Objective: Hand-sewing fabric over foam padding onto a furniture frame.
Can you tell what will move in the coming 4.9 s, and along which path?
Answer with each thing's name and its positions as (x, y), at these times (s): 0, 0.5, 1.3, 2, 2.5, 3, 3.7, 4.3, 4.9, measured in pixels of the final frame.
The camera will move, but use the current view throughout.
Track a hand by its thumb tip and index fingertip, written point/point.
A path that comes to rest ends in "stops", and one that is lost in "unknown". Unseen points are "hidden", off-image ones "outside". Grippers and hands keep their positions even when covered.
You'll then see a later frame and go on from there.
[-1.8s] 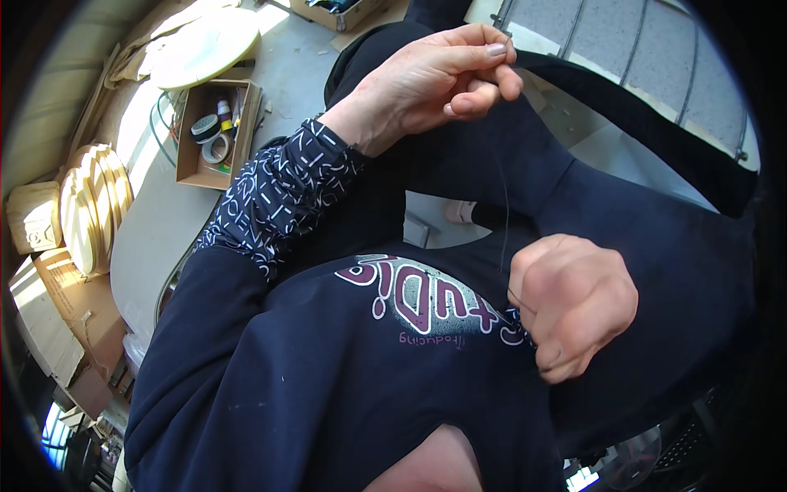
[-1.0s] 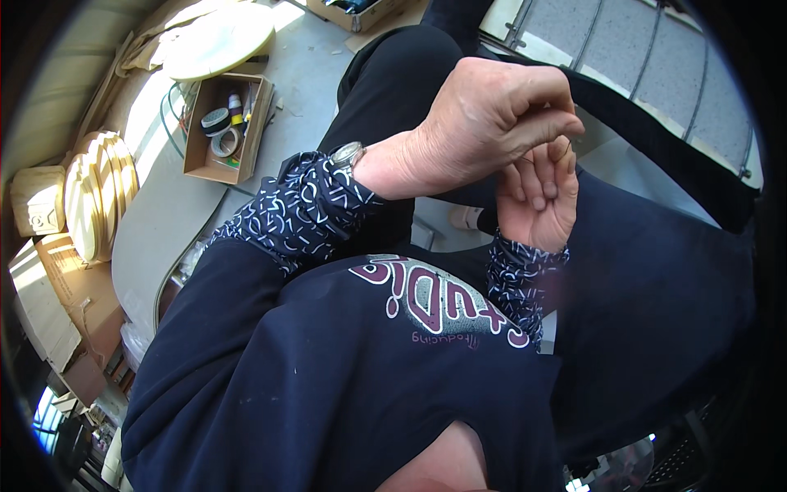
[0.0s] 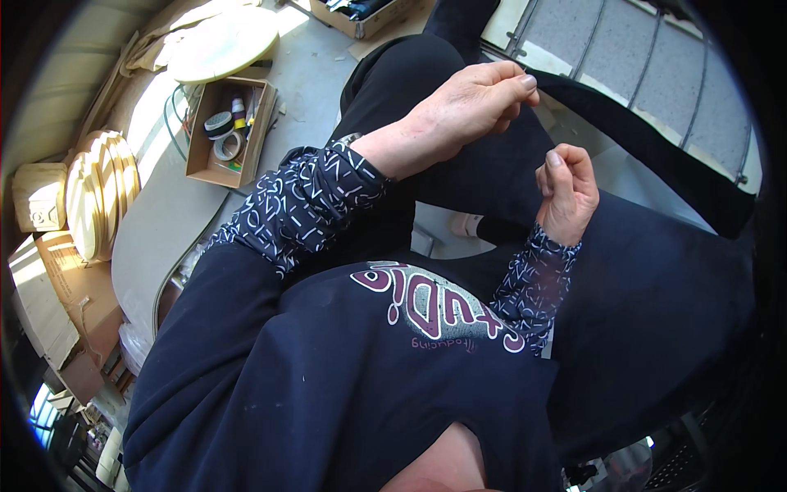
sewing needle: hidden hidden (554, 132) (554, 142) (554, 139) (544, 115) (550, 142) (548, 135) (566, 132)
left hand: (533, 85)/(533, 108) (548, 138)/(542, 144) (548, 138)/(541, 141) (550, 147)/(544, 150) (549, 147)/(543, 150) (540, 122)/(533, 132) (545, 145)/(540, 145) (541, 138)/(537, 137) (557, 135)/(556, 135)
right hand: (550, 152)/(549, 152) (564, 147)/(560, 141) (569, 146)/(566, 140) (565, 151)/(560, 145) (555, 154)/(553, 148) (535, 148)/(538, 146) (559, 151)/(556, 146) (560, 151)/(552, 137) (573, 149)/(567, 140)

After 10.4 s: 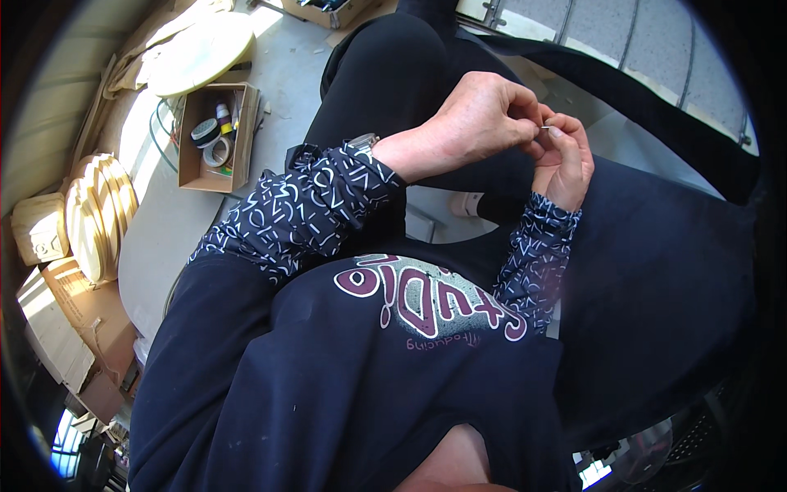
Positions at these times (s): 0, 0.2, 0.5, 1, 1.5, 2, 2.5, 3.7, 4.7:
left hand: (537, 129)/(534, 129) (534, 129)/(532, 128) (528, 129)/(536, 124) (535, 115)/(530, 109) (534, 111)/(532, 104) (540, 130)/(547, 120) (543, 122)/(545, 115) (620, 73)/(609, 66) unknown
right hand: (557, 128)/(551, 117) (561, 127)/(550, 116) (552, 118)/(547, 113) (566, 121)/(550, 119) (567, 125)/(568, 123) (557, 130)/(549, 116) (557, 136)/(552, 128) (583, 142)/(576, 138) (591, 3)/outside

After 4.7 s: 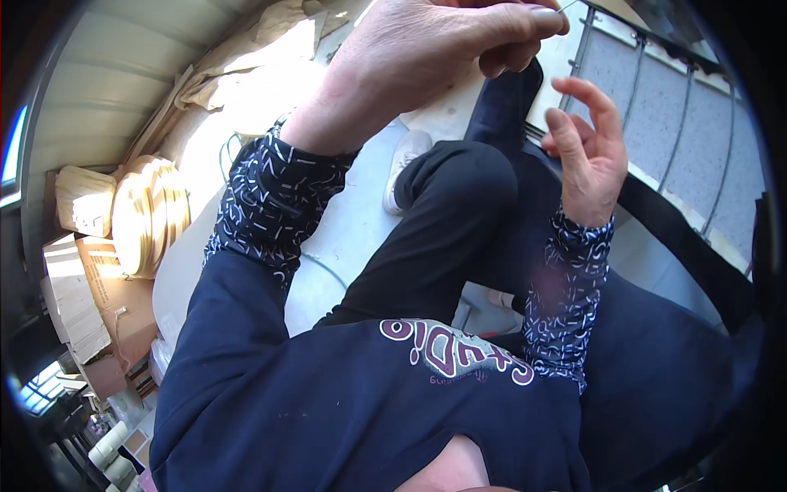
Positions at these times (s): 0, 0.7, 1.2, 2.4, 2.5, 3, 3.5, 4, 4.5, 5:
sewing needle: (569, 5) outside hidden hidden (425, 97) (460, 102) (493, 108) (522, 115) (518, 109) (516, 103)
long black fabric strip: (682, 236) (682, 236) (682, 236) (682, 236) (682, 236) (682, 236) (682, 236) (682, 236) (664, 226) (664, 230)
left hand: (550, 19)/(558, 31) outside outside (315, 105)/(321, 109) (418, 86)/(423, 94) (516, 125)/(524, 126) (518, 122)/(523, 117) (510, 109)/(511, 110) stops
right hand: (557, 114)/(566, 86) (561, 130)/(544, 117) (547, 136)/(527, 128) (536, 143)/(540, 134) (541, 141)/(541, 134) (538, 147)/(533, 139) (536, 140)/(529, 125) (539, 128)/(541, 118) (541, 138)/(547, 127) (550, 118)/(554, 116)

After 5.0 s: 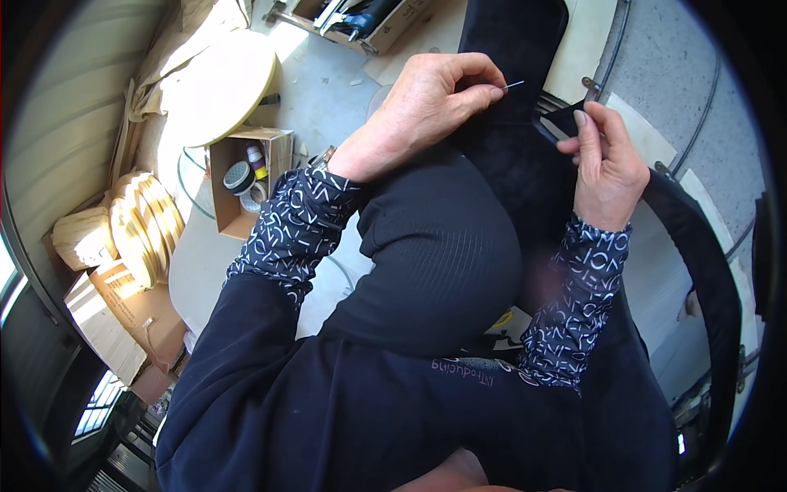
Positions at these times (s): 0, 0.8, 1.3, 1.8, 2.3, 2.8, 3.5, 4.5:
sewing needle: (515, 84) (526, 100) (541, 112) (529, 106) (510, 84) (567, 67) (648, 80) (527, 112)
long black fabric strip: (703, 246) (705, 229) (711, 241) (699, 223) (689, 187) (686, 201) stops
left hand: (498, 92)/(500, 86) (510, 96)/(512, 90) (524, 105)/(521, 98) (508, 104)/(504, 92) (491, 86)/(483, 78) (548, 92)/(538, 81) (507, 144)/(517, 136) (502, 108)/(508, 100)
right hand: (577, 112)/(584, 107) (557, 114)/(562, 110) (563, 122)/(568, 112) (558, 111)/(560, 92) (542, 96)/(547, 85) (564, 77)/(554, 72) (646, 107)/(628, 86) (549, 113)/(551, 110)

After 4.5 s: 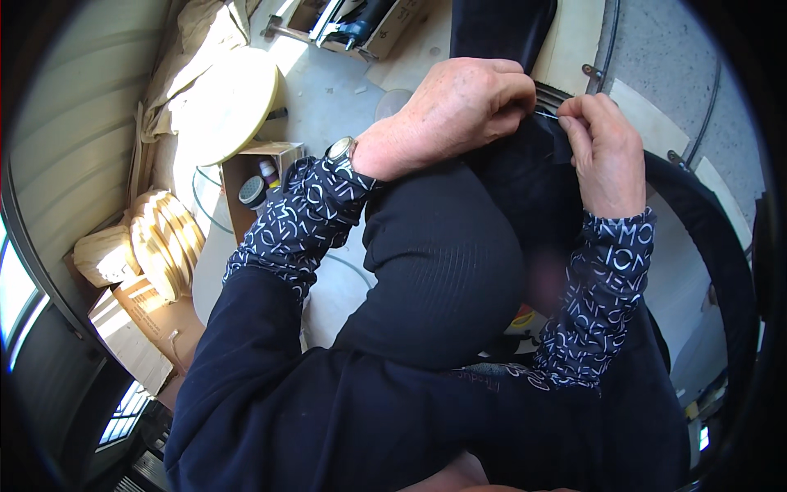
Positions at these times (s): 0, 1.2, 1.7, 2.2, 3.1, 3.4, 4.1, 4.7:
left hand: (519, 114)/(524, 104) (522, 104)/(526, 95) (521, 104)/(526, 94) (521, 103)/(530, 83) (515, 111)/(525, 91) (512, 109)/(519, 89) unknown
right hand: (570, 116)/(572, 113) (578, 104)/(576, 102) (569, 99)/(565, 98) (575, 110)/(572, 104) (560, 111)/(552, 109) (563, 114)/(555, 113) (571, 116)/(559, 114) (556, 108)/(546, 107)

